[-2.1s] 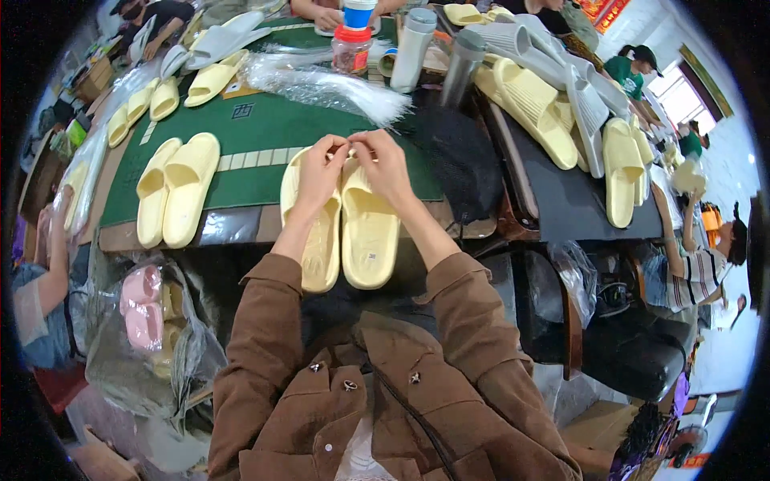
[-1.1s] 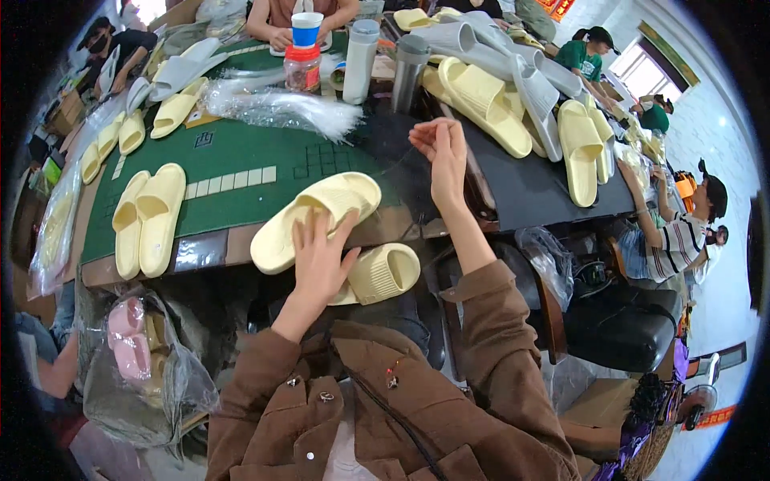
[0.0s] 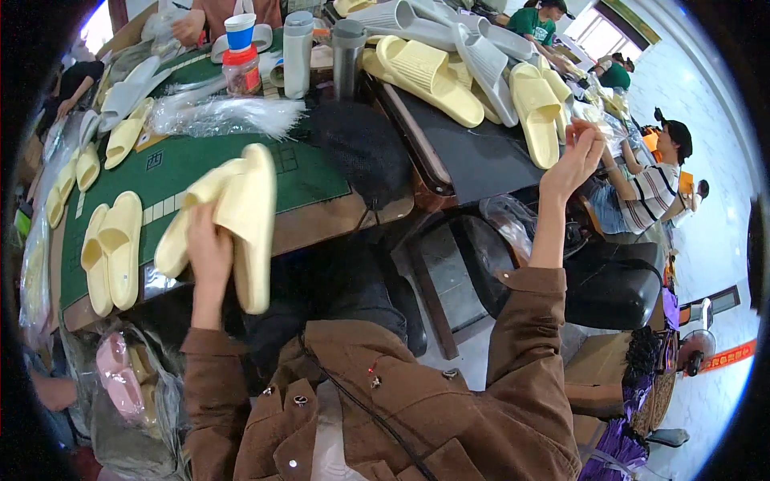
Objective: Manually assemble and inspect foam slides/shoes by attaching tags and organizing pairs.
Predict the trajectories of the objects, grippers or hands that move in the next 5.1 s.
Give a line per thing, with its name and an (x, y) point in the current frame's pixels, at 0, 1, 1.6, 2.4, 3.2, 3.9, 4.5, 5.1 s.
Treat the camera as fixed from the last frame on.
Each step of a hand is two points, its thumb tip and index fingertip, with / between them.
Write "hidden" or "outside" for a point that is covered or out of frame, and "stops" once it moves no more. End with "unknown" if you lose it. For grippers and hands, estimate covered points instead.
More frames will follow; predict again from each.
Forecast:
yellow foam slide: (192, 216) (99, 245) stops
yellow foam slide: (250, 226) (122, 233) (144, 237) (136, 223) stops
gray foam slide: (487, 75) (492, 67) (536, 16) (414, 53) (211, 251) (246, 223) (246, 211) (246, 211)
gray foam slide: hidden (505, 35) (499, 28) (336, 142) (245, 197) (300, 205) stops
left hand: (218, 228)/(217, 204) (106, 243)/(94, 218) (115, 256)/(107, 234) (168, 240)/(156, 218) (220, 252)/(177, 226) (238, 213)/(235, 186) (234, 212)/(234, 190) (234, 219)/(234, 194)
right hand: (592, 130)/(581, 124) (495, 62)/(511, 57) (551, 9)/(555, 10) (472, 27)/(458, 8) (261, 249)/(231, 220) (353, 124)/(343, 124) (431, 22)/(434, 4) (403, 14)/outside

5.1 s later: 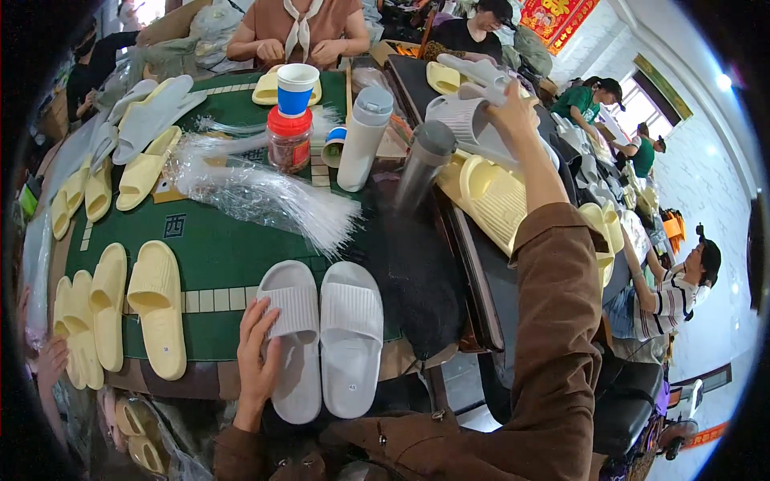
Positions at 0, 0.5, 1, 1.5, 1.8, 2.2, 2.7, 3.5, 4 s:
gray foam slide: (291, 340) (291, 340) (291, 340) (291, 340) (294, 338) (288, 334) (201, 336) (94, 330) (101, 354)
gray foam slide: (351, 338) (351, 338) (351, 338) (351, 338) (357, 342) (355, 333) (262, 321) (128, 304) (132, 346)
gray foam slide: (481, 130) (575, 157) (560, 293) (520, 299) (525, 297) (524, 283) (525, 278) (513, 325) (304, 351)
gray foam slide: (479, 77) (598, 113) (593, 220) (561, 255) (563, 241) (556, 236) (553, 229) (542, 248) (331, 285)
left hand: (274, 340)/(276, 312) (276, 336)/(276, 310) (273, 325)/(269, 296) (312, 387)/(314, 364) (335, 385)/(330, 357) (349, 357)/(337, 328) (252, 338)/(240, 312) (122, 317)/(117, 297) (236, 378)/(227, 353)
right hand: (489, 106)/(510, 89) (596, 138)/(618, 138) (599, 251)/(619, 235) (540, 282)/(557, 262) (556, 288)/(563, 271) (545, 274)/(555, 259) (546, 271)/(553, 258) (542, 316)/(541, 300) (330, 325)/(329, 312)

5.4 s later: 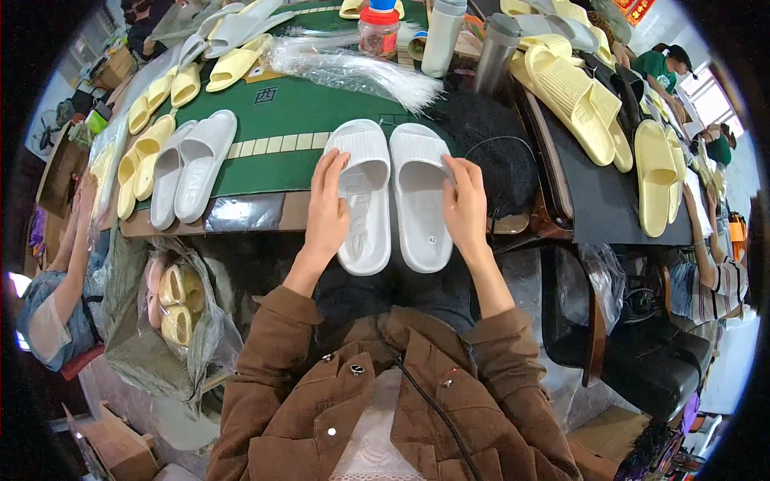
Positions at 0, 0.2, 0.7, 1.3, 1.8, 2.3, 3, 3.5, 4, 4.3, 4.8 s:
clear plastic loop fastener: hidden hidden hidden (444, 280) (409, 252) (427, 301) (382, 290) (408, 235) (409, 242) (406, 238) hidden
left hand: (332, 202)/(343, 155) (333, 200)/(345, 154) (361, 213)/(375, 178) (401, 280)/(408, 274) (383, 263)/(386, 256) (410, 293)/(412, 290) (347, 242)/(350, 215) (368, 260)/(372, 235) (377, 251)/(383, 241) (369, 244)/(375, 232) (401, 206)/(378, 169)
right hand: (450, 181)/(447, 157) (451, 181)/(449, 158) (446, 212)/(431, 192) (552, 248)/(546, 216) (453, 268)/(458, 236) (477, 260)/(462, 281) (445, 223)/(429, 238) (447, 214)/(427, 221) (443, 217)/(431, 215) (438, 219)/(442, 204) (425, 185)/(426, 179)

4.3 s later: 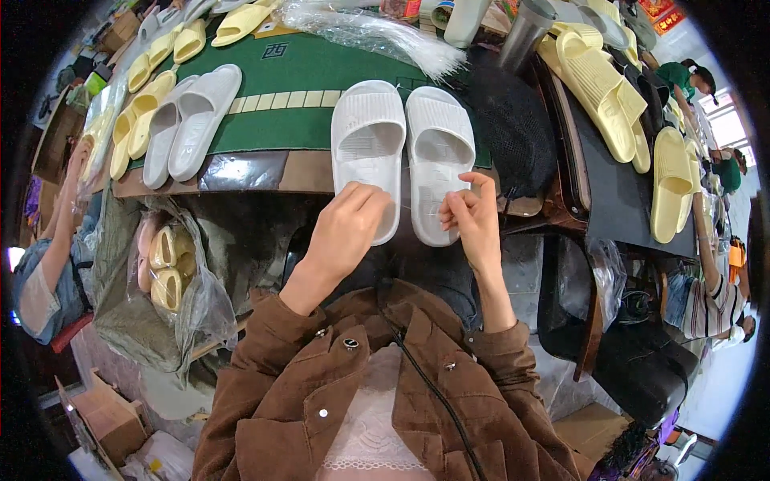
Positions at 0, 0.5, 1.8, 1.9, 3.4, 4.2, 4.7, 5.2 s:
gray foam slide: (368, 154) (367, 154) (368, 157) (369, 157) (374, 172) stops
clear plastic loop fastener: (416, 209) hidden hidden hidden (407, 75) (405, 80) stops
left hand: (377, 212)/(384, 200) (414, 175)/(392, 133) (412, 159)/(396, 144) (413, 159)/(397, 144) (401, 73)/(401, 65) (397, 82)/(392, 82) (396, 80)/(393, 79) (403, 86)/(400, 84)
right hand: (452, 192)/(457, 177) (441, 155)/(442, 149) (444, 92)/(442, 79) (440, 89)/(438, 77) (411, 83)/(409, 77) stops

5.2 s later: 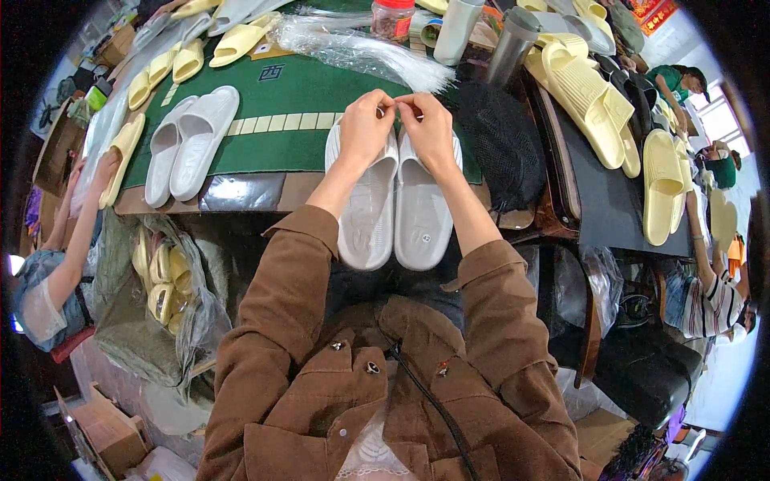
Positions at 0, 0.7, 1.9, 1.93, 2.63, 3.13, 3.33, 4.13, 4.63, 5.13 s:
gray foam slide: (363, 195) (363, 195) (363, 195) (363, 195) (363, 195) (363, 195) (363, 195) (330, 174) (207, 147) (172, 151)
gray foam slide: (423, 195) (423, 195) (423, 195) (423, 195) (423, 195) (423, 195) (423, 195) (400, 180) (261, 133) (217, 133)
yellow foam slide: (585, 102) (585, 102) (611, 91) (622, 94) (632, 144) (605, 171) (599, 174) (608, 184) (589, 181) (586, 175)
yellow foam slide: (627, 146) (627, 146) hidden hidden (580, 105) (595, 109) (599, 111) (613, 127) (611, 147) (615, 141)
left hand: (394, 107)/(391, 105) (390, 111)/(391, 106) (388, 114)/(391, 112) (401, 112)/(404, 110) (387, 112)/(390, 110) (385, 112)/(388, 111) (392, 106)/(396, 103) (381, 202)/(382, 170) (243, 152)/(244, 127) (206, 153)/(206, 133)
right hand: (401, 105)/(401, 100) (414, 91)/(410, 87) (617, 87)/(614, 82) (636, 93)/(632, 88) (658, 138)/(652, 127) (623, 148)/(616, 139) (615, 148)/(609, 141) (633, 168)/(632, 160) (614, 184)/(619, 169) (615, 179)/(617, 164)

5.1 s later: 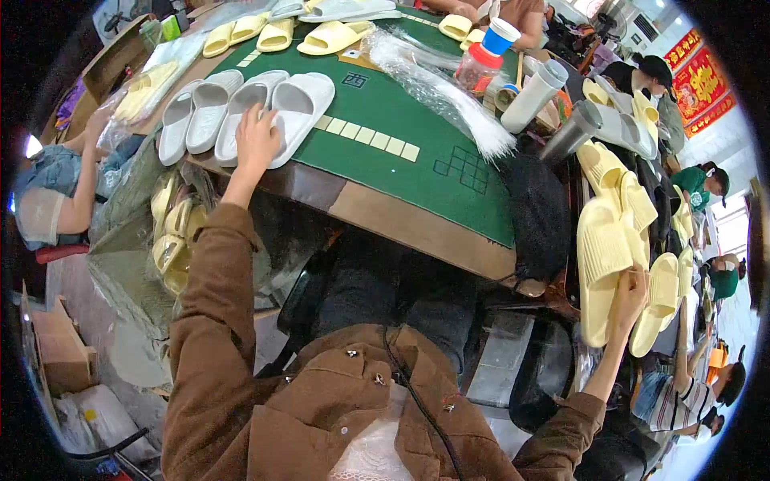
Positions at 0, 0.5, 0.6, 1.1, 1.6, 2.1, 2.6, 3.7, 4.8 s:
yellow foam slide: (602, 265) (447, 208) (420, 211) (413, 212) (418, 209) (431, 200) (431, 200) (419, 199) (418, 202)
yellow foam slide: (634, 240) (476, 159) (470, 190) (472, 215) stops
clear plastic loop fastener: hidden (515, 182) hidden hidden hidden (501, 221) (494, 278) hidden hidden
left hand: (273, 130)/(280, 111) (359, 175)/(367, 150) (369, 188)/(372, 159) (410, 194)/(413, 167) (421, 191)/(424, 162) (471, 248)/(490, 233) (414, 202)/(429, 183) (442, 241)/(424, 190) (456, 258)/(439, 191)
right hand: (625, 274)/(630, 261) (486, 201)/(486, 175) (465, 201)/(467, 172) (510, 219)/(509, 201) (513, 223)/(509, 202) (516, 202)/(511, 183) (529, 246)/(520, 231) (466, 202)/(468, 192) (458, 194)/(459, 195)

